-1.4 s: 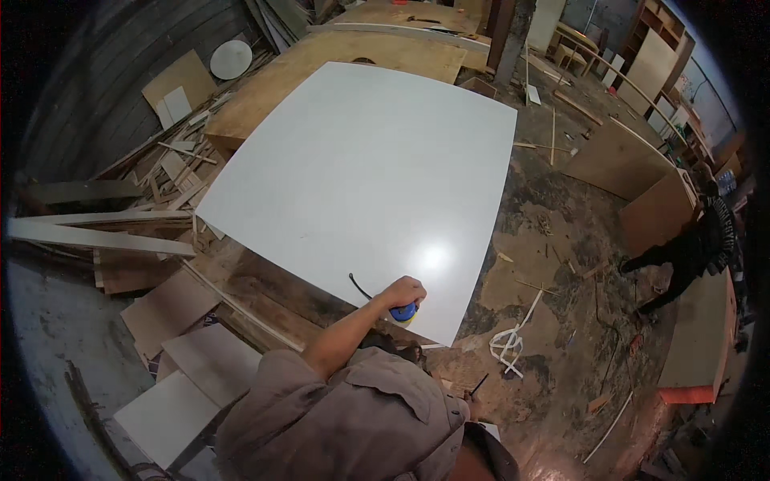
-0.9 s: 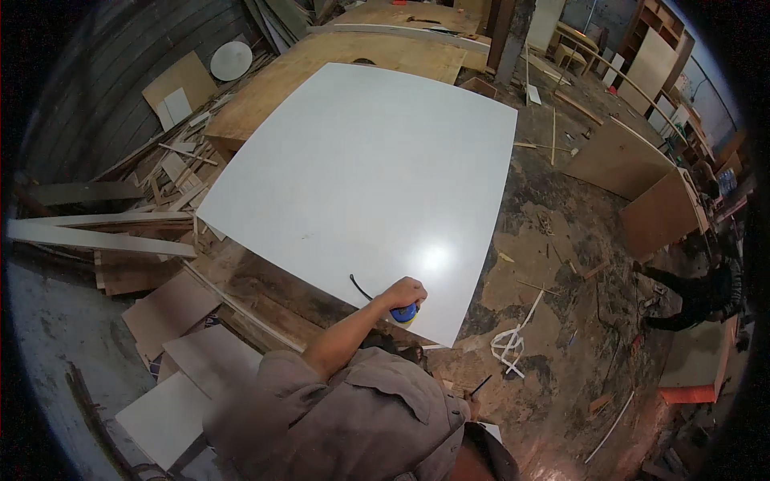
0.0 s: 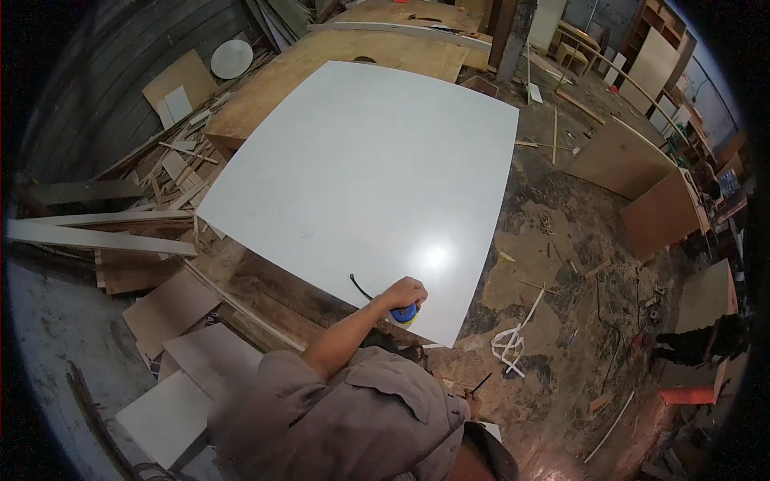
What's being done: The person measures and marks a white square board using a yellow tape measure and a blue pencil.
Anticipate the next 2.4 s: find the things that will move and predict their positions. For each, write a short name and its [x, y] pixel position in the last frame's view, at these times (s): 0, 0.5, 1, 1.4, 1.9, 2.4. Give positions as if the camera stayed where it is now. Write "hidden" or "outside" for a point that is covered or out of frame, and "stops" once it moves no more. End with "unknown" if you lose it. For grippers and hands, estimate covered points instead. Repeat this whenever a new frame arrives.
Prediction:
dark pencil: [480, 385] [478, 386] [474, 401] stops

